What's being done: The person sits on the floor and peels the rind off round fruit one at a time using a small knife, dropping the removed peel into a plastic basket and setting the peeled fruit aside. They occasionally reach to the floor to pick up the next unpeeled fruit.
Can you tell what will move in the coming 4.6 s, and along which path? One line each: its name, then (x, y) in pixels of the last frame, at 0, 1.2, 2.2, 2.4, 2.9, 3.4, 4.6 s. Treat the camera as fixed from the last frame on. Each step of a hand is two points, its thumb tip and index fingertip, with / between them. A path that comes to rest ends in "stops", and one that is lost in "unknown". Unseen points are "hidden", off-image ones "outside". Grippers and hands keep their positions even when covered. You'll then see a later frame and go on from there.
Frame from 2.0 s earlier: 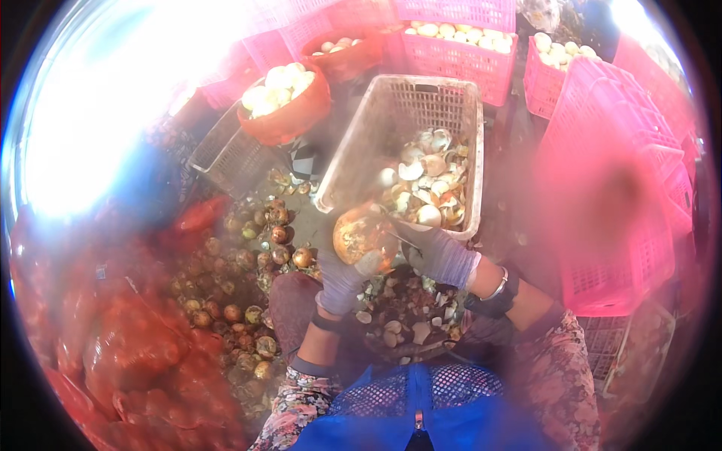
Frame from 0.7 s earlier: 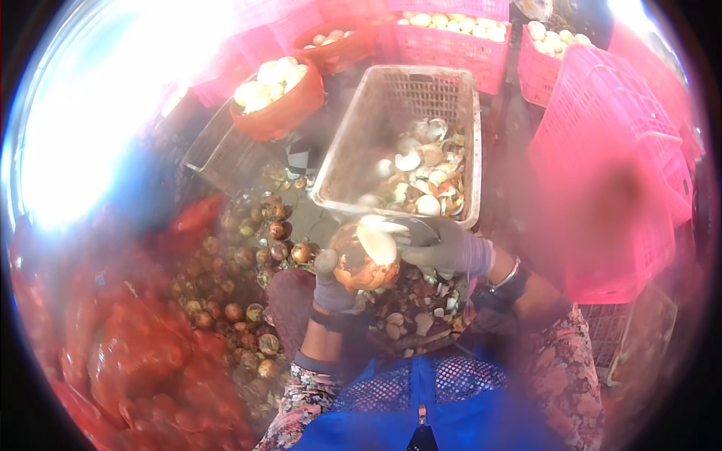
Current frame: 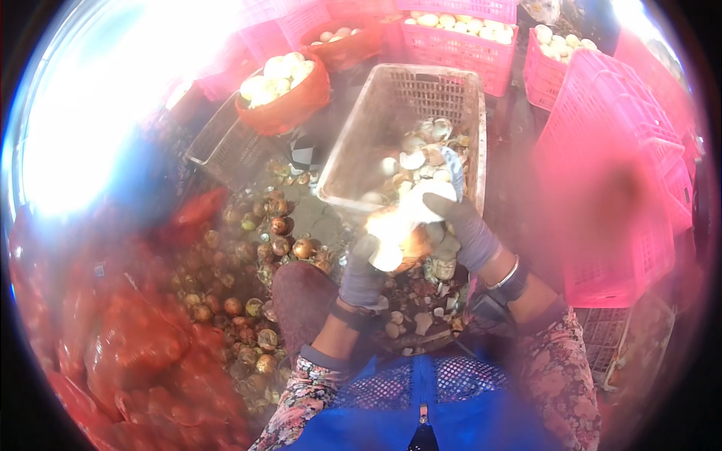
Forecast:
large onion: (395, 240) (367, 227) (382, 250) (374, 249) (401, 252) (392, 228) (390, 235)
small knife: hidden (405, 228) (398, 194) (405, 215) (417, 238) (428, 187) (442, 199)
left hand: (365, 235)/(387, 212) (399, 243)/(354, 204) (349, 257)/(387, 217) (331, 251)/(372, 214) (390, 262)/(403, 229) (414, 242)/(390, 214) (409, 243)/(377, 214)
right hand: (433, 195)/(423, 211) (414, 245)/(396, 197) (411, 209)/(392, 182) (409, 235)/(397, 232) (419, 249)/(402, 223) (433, 205)/(429, 175) (438, 198)/(443, 198)

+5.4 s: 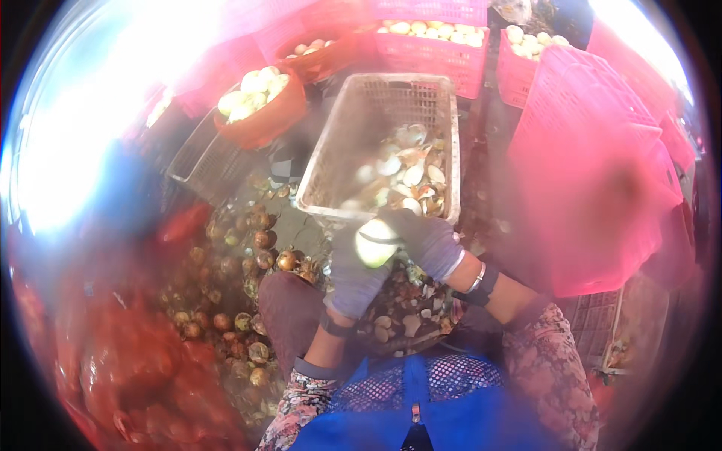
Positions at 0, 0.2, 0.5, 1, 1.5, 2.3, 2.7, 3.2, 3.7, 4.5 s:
large onion: (376, 242) (370, 243) (375, 246) (370, 248) (381, 242) (322, 219) (352, 223) (350, 224) (392, 244) (320, 38)
small knife: (381, 239) (376, 236) (402, 210) (406, 199) hidden hidden (379, 197) (431, 174) hidden hidden
left hand: (394, 255)/(368, 224) (393, 251)/(363, 224) (397, 254)/(370, 226) (404, 267)/(365, 225) (398, 253)/(376, 229) (308, 235)/(315, 215) (363, 247)/(334, 217) (339, 261)/(337, 228) (365, 272)/(342, 226) (281, 319)/(270, 315)
right hand: (397, 232)/(381, 211) (394, 230)/(381, 214) (404, 227)/(388, 184) (402, 215)/(405, 208) (394, 217)/(388, 209) (478, 156)/(478, 157) (389, 211)/(386, 182) (433, 177)/(433, 153) (391, 217)/(375, 233) (332, 174)/(327, 167)

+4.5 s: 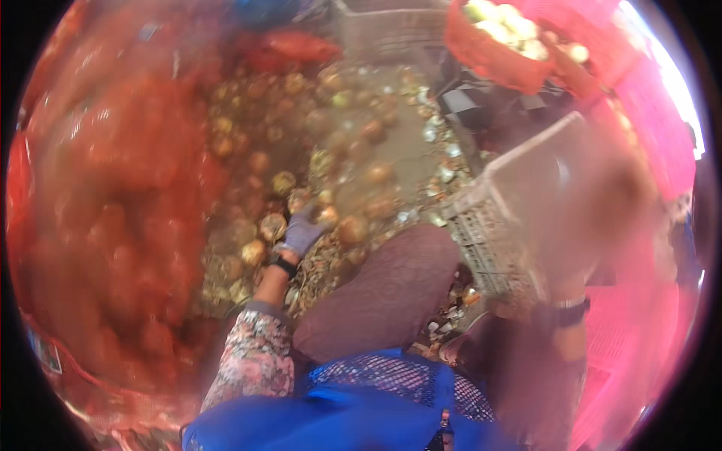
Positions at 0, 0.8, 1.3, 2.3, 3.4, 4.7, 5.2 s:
large onion: (352, 229) (356, 208) (549, 237) (502, 237) (503, 264) (534, 270) (549, 272)
small knife: hidden hidden hidden (533, 271) (497, 229) hidden (573, 266)
left hand: (334, 221)/(326, 205) (357, 207)/(353, 197) (537, 290)/(574, 182) (497, 259)/(515, 229) (494, 236)/(514, 234) (537, 274)/(546, 243) (553, 293)/(558, 239)
right hand: (556, 198)/(544, 175) (515, 254)/(508, 234) (558, 245)/(511, 243) (524, 286)/(543, 244) (501, 258)/(499, 233) (598, 270)/(588, 256) (570, 284)/(543, 267)

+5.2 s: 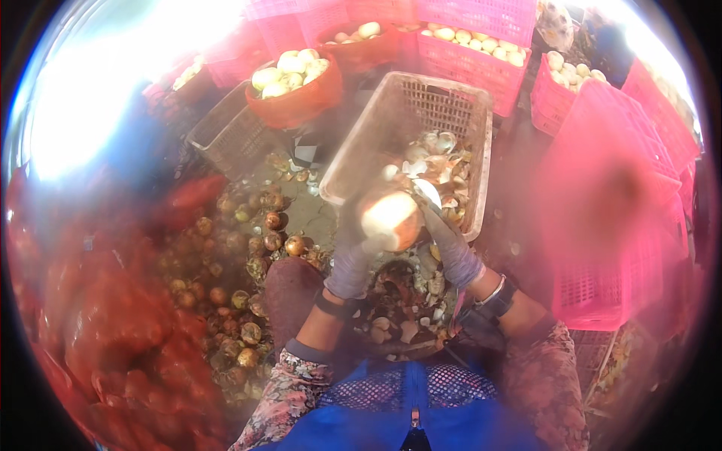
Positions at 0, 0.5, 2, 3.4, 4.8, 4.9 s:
large onion: (391, 221) (376, 229) (411, 239) (398, 228) stops
small knife: (420, 195) (410, 231) hidden (433, 218) (422, 224) (420, 223)
left hand: (386, 235)/(379, 193) (403, 242)/(367, 201) (414, 256)/(406, 223) (401, 244)/(389, 207) (409, 251)/(394, 216) (408, 250)/(392, 214)
right hand: (421, 211)/(403, 218) (418, 247)/(408, 211) (440, 209)/(438, 191) (420, 228)/(416, 212) (423, 240)/(416, 200) (424, 242)/(416, 201)

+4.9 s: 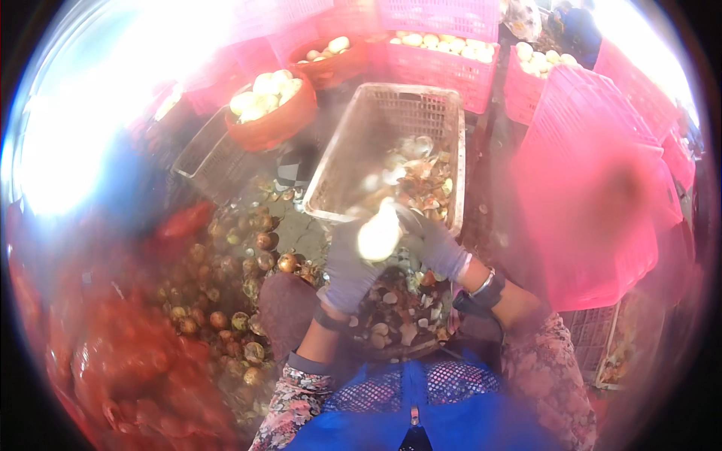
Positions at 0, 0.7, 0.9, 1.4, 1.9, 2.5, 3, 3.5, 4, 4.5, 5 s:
large onion: (378, 237) (379, 241) (378, 240) (380, 242) (377, 233) (360, 221) (338, 213) (342, 222) (285, 30) hidden hidden
small knife: (404, 227) (399, 229) (398, 229) (394, 231) (405, 208) (417, 179) (429, 191) (439, 202) (418, 219) hidden hidden
left hand: (394, 254)/(374, 220) (390, 254)/(368, 223) (391, 255)/(365, 223) (398, 253)/(375, 230) (384, 243)/(367, 220) (370, 234)/(352, 208) (347, 232)/(342, 206) (337, 234)/(343, 214) (326, 94)/(328, 72) (264, 254)/(265, 252) (330, 333)/(318, 330)
right hand: (410, 244)/(398, 206) (405, 230)/(399, 230) (412, 235)/(407, 243) (394, 240)/(386, 212) (436, 191)/(433, 166) (411, 194)/(410, 189) (450, 167)/(444, 173) (431, 200)/(437, 203) (411, 222)/(416, 223) (417, 237)/(403, 218) (404, 228)/(387, 218)

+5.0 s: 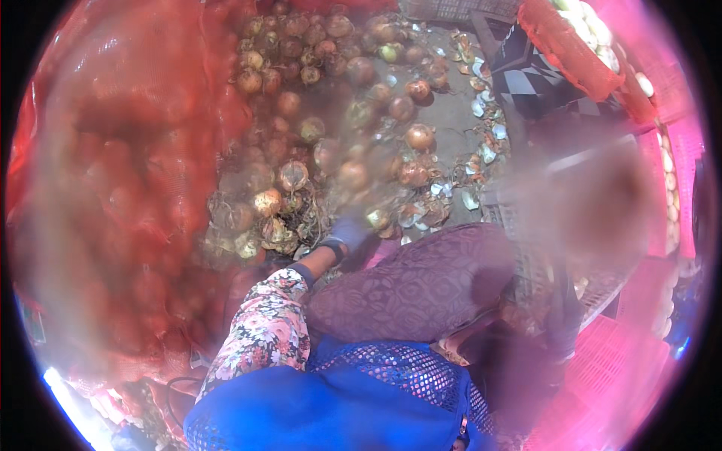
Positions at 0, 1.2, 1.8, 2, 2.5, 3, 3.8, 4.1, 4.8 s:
brown onion with loose skin: (381, 220) (387, 212) (477, 124) hidden hidden hidden hidden hidden hidden
clump of dry onion skins: hidden hidden hidden hidden (369, 144) (398, 98) hidden hidden hidden
small reddish onion: (414, 174) (414, 174) (414, 174) (414, 174) (414, 174) (414, 174) (423, 170) (538, 165) (586, 286)
left hand: (374, 227)/(366, 211) (380, 230)/(376, 203) (481, 148)/(480, 114) (639, 196)/(627, 135) (370, 152)/(378, 135) (420, 120)/(406, 89) (436, 178)/(425, 165) (551, 189)/(542, 160) (578, 327)/(601, 266)
right hand: (561, 289)/(562, 263) (553, 295)/(556, 270) (552, 293)/(554, 267) (553, 291)/(554, 268) (549, 295)/(550, 272) (544, 295)/(547, 273) (549, 304)/(552, 279) (566, 284)/(586, 257) (582, 306)/(583, 276)

